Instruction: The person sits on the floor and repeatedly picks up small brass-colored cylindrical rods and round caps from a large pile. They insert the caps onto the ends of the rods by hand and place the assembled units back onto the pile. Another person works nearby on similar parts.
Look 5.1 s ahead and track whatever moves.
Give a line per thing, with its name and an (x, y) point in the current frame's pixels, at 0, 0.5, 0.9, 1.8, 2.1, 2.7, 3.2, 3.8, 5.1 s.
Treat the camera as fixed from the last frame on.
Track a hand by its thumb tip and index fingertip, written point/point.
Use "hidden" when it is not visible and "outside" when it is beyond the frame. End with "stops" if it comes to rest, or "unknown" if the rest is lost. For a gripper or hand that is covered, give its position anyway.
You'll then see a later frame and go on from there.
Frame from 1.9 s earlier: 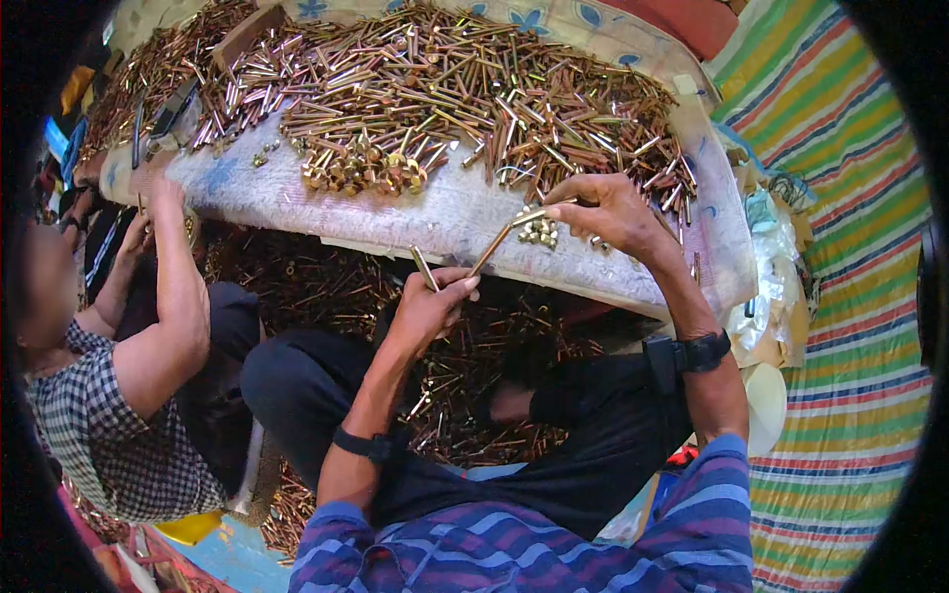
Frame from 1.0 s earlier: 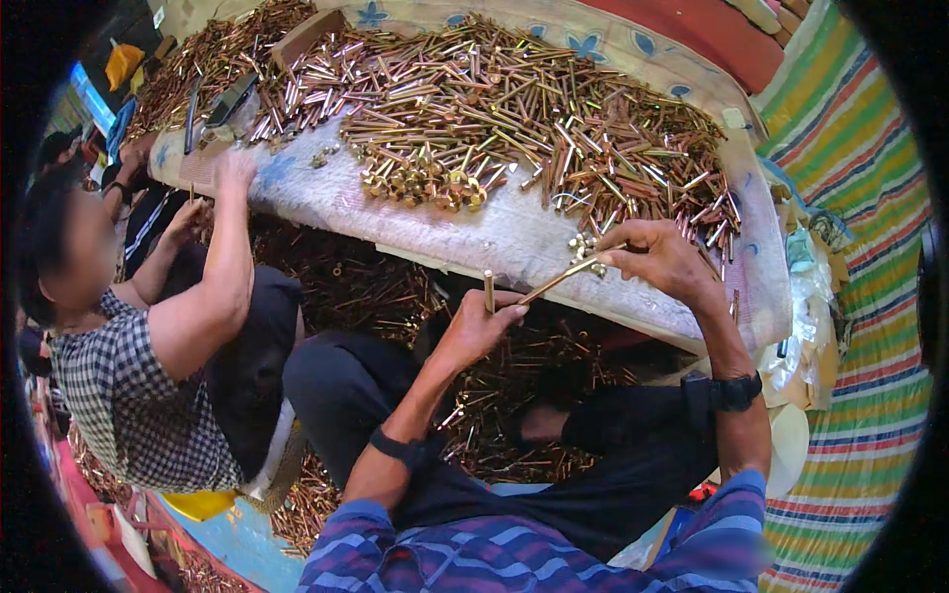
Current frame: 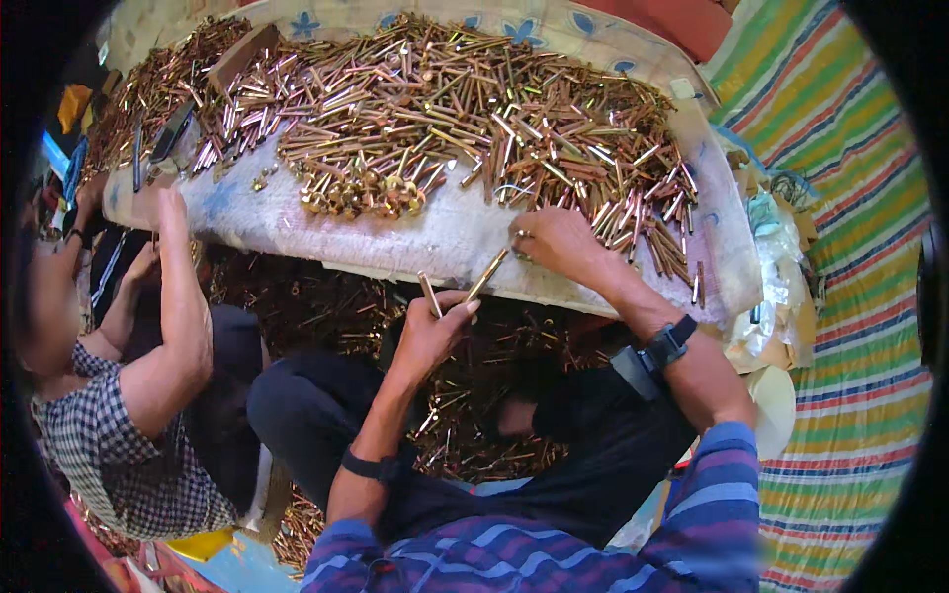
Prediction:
brass-colored bolt: (480, 282) (475, 281) (483, 281) (492, 295) (494, 298) (493, 301) (501, 306) (511, 309) hidden
brass-colored sleeve tube: (486, 274) (479, 273) (488, 275) (498, 288) (502, 293) (498, 297) (506, 302) (515, 305) hidden
small brass cap nut: hidden hidden (528, 235) (524, 265) (525, 275) (515, 284) (526, 287) (537, 293) hidden
brass-colored bolt: (432, 296) (424, 298) (431, 295) (441, 303) (442, 302) (442, 301) (449, 305) (452, 307) (512, 298)
left hand: (477, 302)/(478, 306) (470, 306)/(469, 309) (476, 304)/(478, 308) (484, 317)/(483, 319) (483, 318)/(483, 320) (486, 319)/(482, 320) (489, 323)/(486, 324) (498, 321)/(493, 317) (518, 320)/(515, 327)
right hand: (521, 244)/(520, 235) (519, 236)/(530, 228) (531, 244)/(530, 241) (534, 275)/(527, 260) (529, 273)/(536, 271) (516, 274)/(544, 278) (525, 283)/(549, 297) (537, 281)/(562, 314) (535, 276)/(530, 282)

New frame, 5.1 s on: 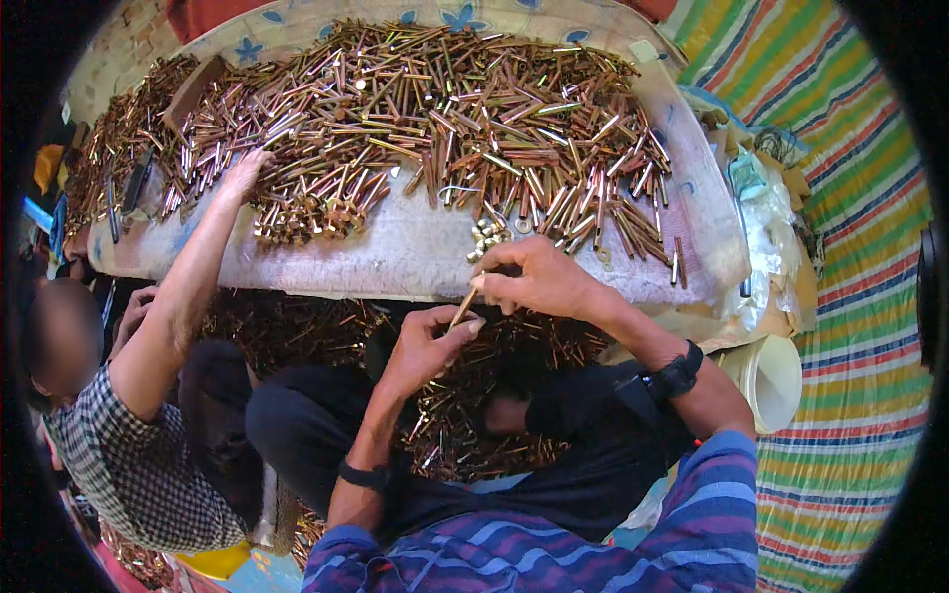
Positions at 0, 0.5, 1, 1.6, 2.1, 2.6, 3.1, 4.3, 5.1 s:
brass-colored bolt: (464, 304) (475, 266) (471, 265) (474, 268) (478, 279) (472, 287) (453, 271) (473, 278) (467, 282)
brass-colored sleeve tube: hidden hidden (499, 171) (514, 214) (516, 223) (480, 275) (456, 265) (476, 273) (470, 278)
left hand: (476, 325)/(475, 332) (466, 299)/(475, 300) (462, 298)/(472, 310) (461, 301)/(472, 306) (464, 308)/(467, 317) (462, 310)/(470, 300) (451, 297)/(457, 313) (458, 306)/(462, 304) (456, 307)/(458, 304)
right hand: (481, 281)/(481, 286) (519, 197)/(520, 193) (505, 179)/(520, 173) (510, 216)/(508, 222) (508, 232)/(509, 237) (476, 295)/(478, 293) (478, 265)/(484, 254) (495, 254)/(485, 237) (498, 259)/(488, 242)

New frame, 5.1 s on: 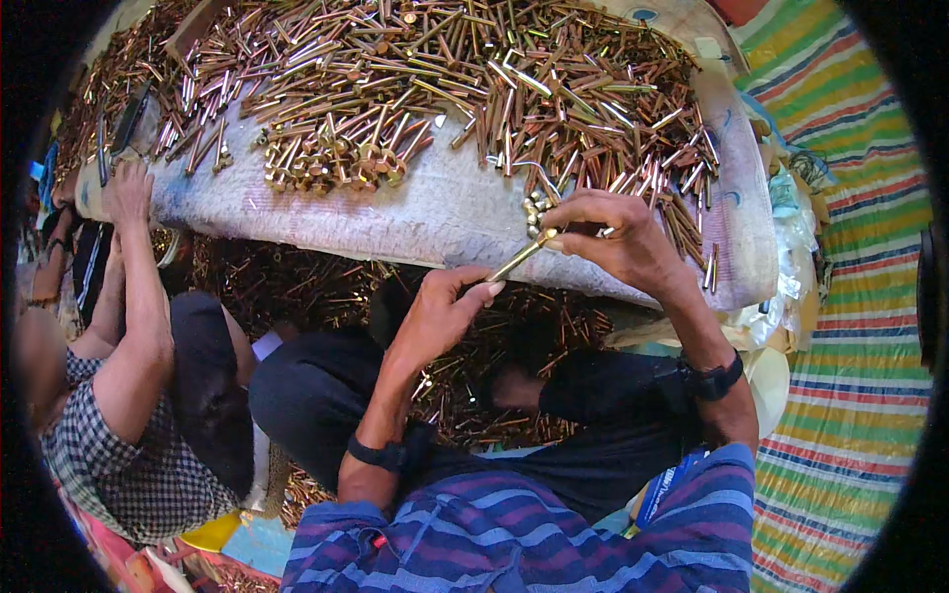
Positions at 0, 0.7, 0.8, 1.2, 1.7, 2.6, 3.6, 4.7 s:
brass-colored bolt: (516, 261) (524, 274) (525, 276) (519, 276) (519, 284) (522, 287) (506, 320) hidden
brass-colored sleeve tube: (520, 256) (530, 272) (530, 273) (524, 273) (523, 281) (527, 283) (512, 316) hidden
small brass cap nut: (552, 233) (556, 258) (558, 260) (553, 260) (552, 271) (556, 271) hidden hidden
left hand: (498, 285)/(496, 279) (503, 295)/(504, 286) (504, 298)/(505, 287) (501, 298)/(500, 291) (503, 301)/(497, 291) (506, 312)/(501, 298) (493, 293)/(488, 279) (484, 293)/(479, 279)
right hand: (559, 244)/(552, 223) (553, 253)/(578, 259) (553, 255)/(574, 273) (548, 250)/(576, 282) (549, 258)/(575, 292) (553, 262)/(573, 298) (533, 289)/(565, 321) (384, 136)/(420, 158)

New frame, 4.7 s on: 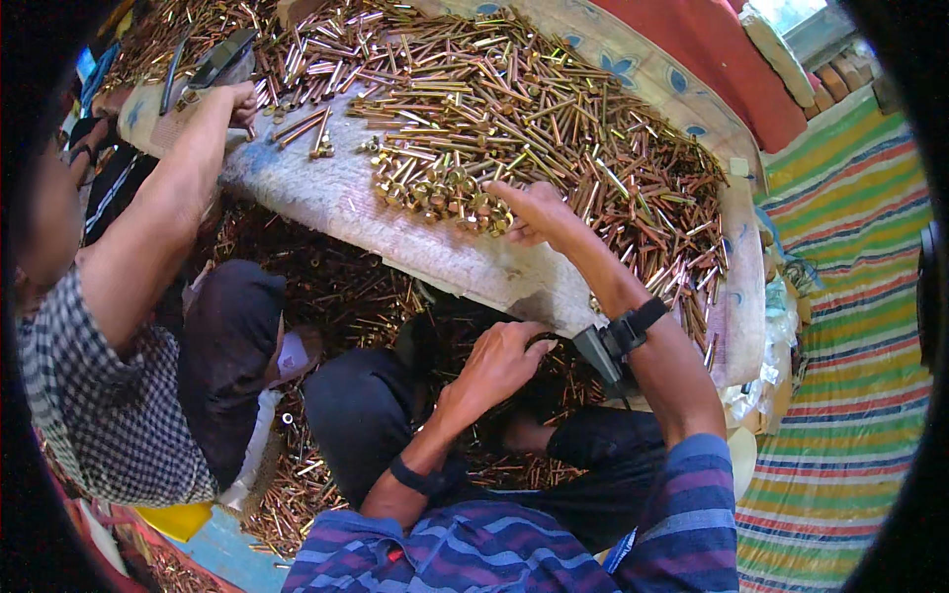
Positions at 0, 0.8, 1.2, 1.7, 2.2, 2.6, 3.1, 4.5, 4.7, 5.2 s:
bunch of brass-colored bolts: (504, 215) (508, 218) (509, 216) (524, 220) (546, 242) (558, 244) (554, 228) (569, 232) (569, 249) (575, 287)
left hand: (550, 343)/(542, 331) (542, 339)/(534, 330) (540, 338)/(532, 332) (536, 336)/(529, 331) (533, 328)/(529, 319) (526, 310)/(528, 310) (541, 256)/(522, 244) (534, 263)/(523, 213) (534, 270)/(517, 219) (568, 309)/(566, 283)
right hand: (491, 188)/(508, 215) (493, 193)/(507, 214) (490, 190)/(505, 212) (515, 187)/(509, 205) (539, 228)/(532, 243) (552, 240)/(543, 239) (545, 233)/(543, 222) (563, 223)/(560, 222) (578, 226)/(562, 230) (572, 262)/(558, 264)

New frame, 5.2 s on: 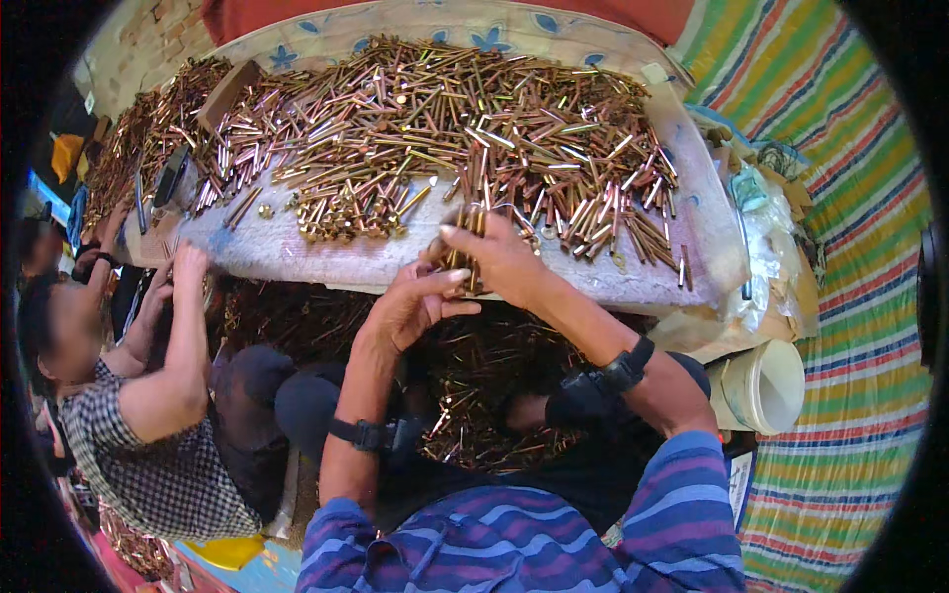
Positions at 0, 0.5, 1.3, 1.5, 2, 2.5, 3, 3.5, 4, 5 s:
bunch of brass-colored bolts: (463, 249) (477, 307) (494, 316) (490, 308) (463, 304) (447, 284) (436, 280) (419, 276) (415, 276) (409, 278)
brass-colored bolt: hidden hidden hidden hidden (498, 297) (482, 276) (486, 266) (476, 258) stops
left hand: (462, 271)/(468, 250) (487, 334)/(493, 313) (508, 359)/(510, 324) (508, 350)/(509, 313) (498, 335)/(501, 322) (474, 305)/(480, 299) (468, 297)/(472, 296) (458, 289)/(458, 288) (451, 292)/(452, 290) (445, 292)/(445, 289)
right hand: (447, 229)/(441, 235) (454, 298)/(456, 310) (478, 324)/(458, 320) (476, 317)/(454, 314) (478, 307)/(464, 299) (472, 280)/(479, 278) (473, 252)/(481, 254) (465, 252)/(472, 251) (477, 228)/(476, 240) (516, 205)/(530, 199)

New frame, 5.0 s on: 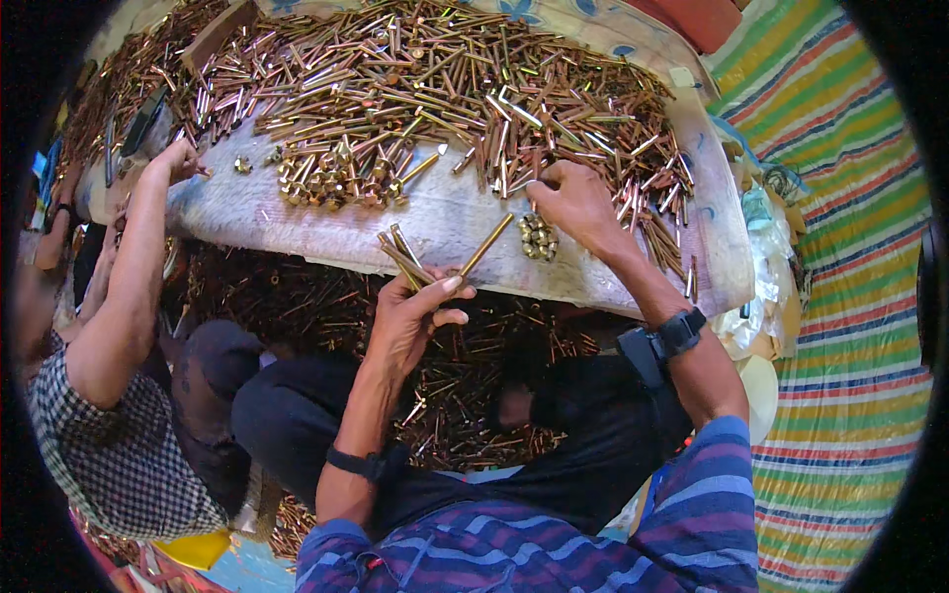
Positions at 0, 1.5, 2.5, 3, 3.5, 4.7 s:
bunch of brass-colored bolts: (408, 259) (432, 262) (437, 270) (435, 269) (449, 275) (462, 284)
brass-colored bolt: (486, 246) (494, 272) (490, 265) (487, 263) (499, 274) (505, 293)
brass-colored sleeve tube: hidden (516, 254) (493, 262) (490, 260) (502, 272) (509, 291)
small brass cap nut: hidden hidden hidden (527, 227) (529, 247) (533, 279)
left hand: (449, 280)/(449, 275) (472, 287)/(470, 276) (470, 297)/(464, 285) (468, 295)/(461, 282) (478, 302)/(474, 290) (481, 313)/(478, 302)
right hand: (534, 189)/(547, 184) (499, 257)/(525, 264) (520, 229)/(536, 222) (532, 227)/(532, 219) (538, 258)/(528, 240) (531, 277)/(547, 274)

